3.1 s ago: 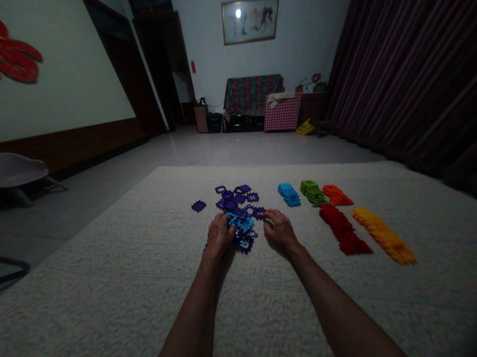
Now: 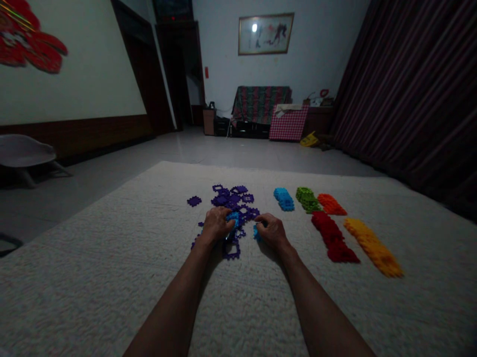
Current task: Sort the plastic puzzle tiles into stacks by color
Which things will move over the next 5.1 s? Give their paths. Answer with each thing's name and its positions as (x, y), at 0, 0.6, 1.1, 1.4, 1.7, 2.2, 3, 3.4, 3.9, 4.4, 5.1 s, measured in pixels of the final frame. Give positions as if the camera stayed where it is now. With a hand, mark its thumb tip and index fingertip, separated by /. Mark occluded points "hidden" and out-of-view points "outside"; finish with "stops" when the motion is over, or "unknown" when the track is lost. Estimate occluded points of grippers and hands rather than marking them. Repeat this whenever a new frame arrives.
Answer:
light blue square frame tile: hidden hidden hidden (263, 230) (263, 231) (269, 230) (284, 229) (289, 208) stops
light blue square frame tile: hidden hidden hidden hidden hidden (247, 217) (248, 217) (248, 217) (248, 217) (248, 217) (257, 224)
left hand: (231, 220)/(232, 213) (235, 217)/(232, 212) (238, 220)/(238, 215) (243, 221)/(243, 218) (246, 224)/(245, 223) (246, 224)/(246, 223) (245, 224)/(245, 223) (246, 224)/(246, 223) (246, 224)/(246, 222) (245, 224)/(246, 222) (252, 229)/(256, 215)
right hand: (259, 224)/(253, 221) (258, 225)/(252, 222) (258, 225)/(251, 223) (269, 218)/(262, 215) (268, 224)/(266, 218) (270, 235)/(270, 221) (281, 231)/(288, 220) (286, 210)/(294, 200) (286, 209)/(294, 197) (287, 207)/(291, 197) (263, 218)/(261, 215)

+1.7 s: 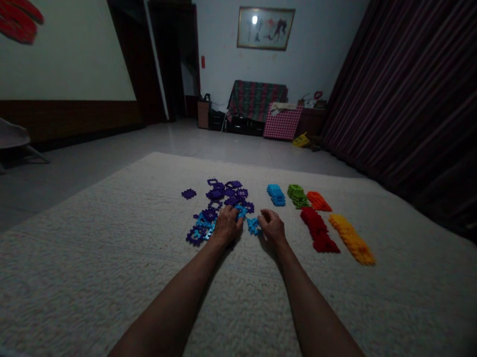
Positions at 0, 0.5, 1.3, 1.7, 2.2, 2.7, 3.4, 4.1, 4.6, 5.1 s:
light blue square frame tile: (256, 224) (262, 222) (276, 223) (280, 203) (280, 201) (281, 200) (279, 202) hidden hidden hidden
light blue square frame tile: hidden (240, 211) (242, 211) (242, 210) (242, 210) (242, 210) (251, 217) (267, 216) (265, 215) (268, 218)
left hand: (239, 217)/(239, 217) (240, 218)/(239, 217) (239, 218)/(238, 217) (240, 217)/(239, 216) (240, 217)/(240, 216) (238, 217)/(239, 216) (246, 222)/(250, 209) (242, 220)/(247, 210) stops
right hand: (260, 218)/(259, 213) (262, 228)/(263, 215) (272, 224)/(279, 214) (278, 205)/(285, 196) (277, 204)/(285, 193) (279, 202)/(283, 193) (257, 212)/(254, 209) (272, 216)/(269, 208) (263, 217)/(263, 213) (266, 218)/(268, 213)

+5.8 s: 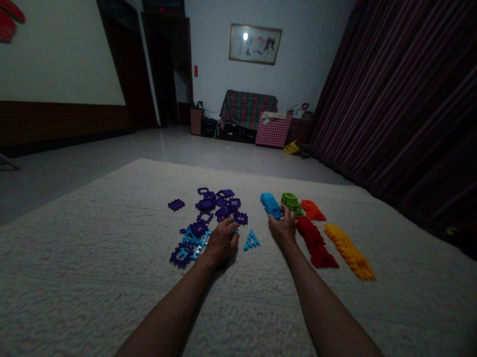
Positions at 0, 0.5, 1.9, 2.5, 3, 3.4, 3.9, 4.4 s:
light blue solid square tile: hidden hidden (240, 219) (246, 226) (269, 220) (276, 217) stops
left hand: (235, 233)/(239, 226) (234, 233)/(239, 226) (236, 225)/(239, 225) (239, 225)/(244, 226) (239, 236)/(241, 236) (238, 237)/(240, 240) (239, 237)/(240, 239) (230, 225)/(241, 220)
right hand: (271, 214)/(279, 205) (270, 215)/(278, 206) (251, 234)/(250, 226) (244, 235)/(248, 219) (265, 225)/(272, 212) (272, 220)/(280, 211) (271, 218)/(282, 209) (270, 243)/(270, 231)

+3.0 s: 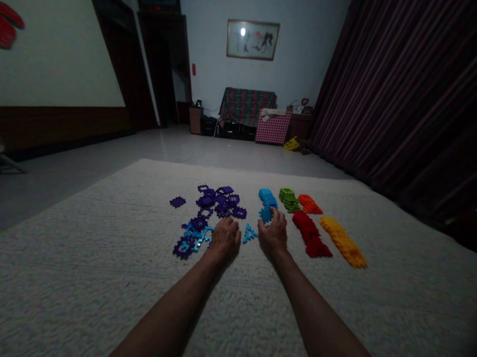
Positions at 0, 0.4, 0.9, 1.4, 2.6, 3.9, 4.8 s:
left hand: (238, 230)/(240, 230) (237, 231)/(239, 233) (238, 231)/(239, 233) (229, 220)/(240, 215) (204, 218)/(211, 214) unknown
right hand: (262, 219)/(269, 207) (270, 215)/(277, 206) (268, 213)/(279, 204) (268, 236)/(268, 225) (263, 238)/(259, 230) (262, 236)/(257, 231) (267, 235)/(263, 227)

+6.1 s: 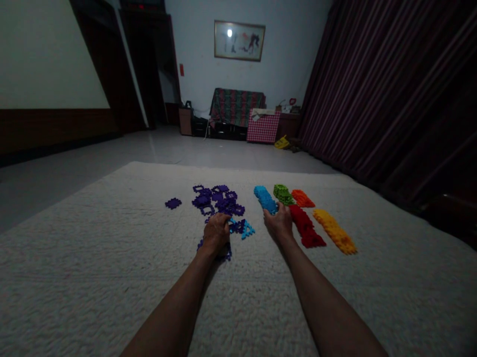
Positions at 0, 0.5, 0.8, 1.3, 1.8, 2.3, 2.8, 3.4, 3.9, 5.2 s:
light blue cutout square tile: (233, 227) (233, 227) (233, 227) (233, 227) (233, 227) (228, 224) (229, 217) (233, 210) (251, 205) (270, 207)
left hand: (222, 223)/(231, 219) (223, 223)/(231, 219) (223, 223)/(231, 219) (214, 216)/(221, 210) (214, 226)/(222, 217) (212, 220)/(218, 215) (216, 211)/(219, 210) (226, 216)/(229, 216) (224, 215)/(229, 211) (203, 211)/(208, 205)
right hand: (266, 210)/(276, 203) (266, 209)/(276, 203) (265, 209)/(275, 204) (263, 207)/(263, 203) (237, 230)/(234, 221) (227, 231)/(231, 219) (227, 223)/(228, 209) (233, 213)/(235, 205) (245, 207)/(250, 196) (266, 207)/(271, 198)

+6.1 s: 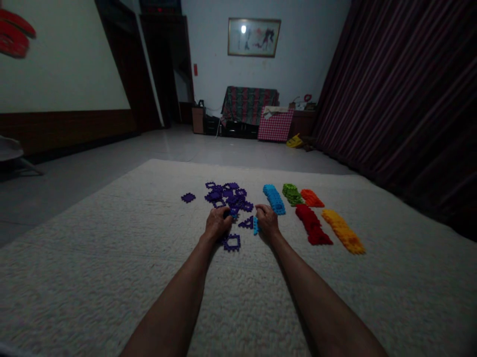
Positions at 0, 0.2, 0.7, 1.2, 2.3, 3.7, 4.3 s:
light blue triangle tile: (256, 226) (256, 226) (257, 229) hidden (256, 231) (268, 225) (264, 224)
light blue triangle tile: (231, 217) hidden hidden hidden (226, 218) (251, 231) (252, 231)
purple square tile: (233, 212) (235, 215) (238, 225) (233, 218) (230, 216) stops
left hand: (228, 218)/(231, 210) (228, 221)/(232, 212) (231, 231)/(233, 222) (228, 225)/(231, 219) (226, 223)/(226, 214) (246, 241)/(247, 223) (245, 238)/(248, 224)
right hand: (259, 210)/(253, 209) (258, 216)/(254, 211) (253, 234)/(253, 223) (253, 236)/(247, 226) (261, 236)/(256, 224) (274, 230)/(267, 216) (269, 229)/(261, 216)

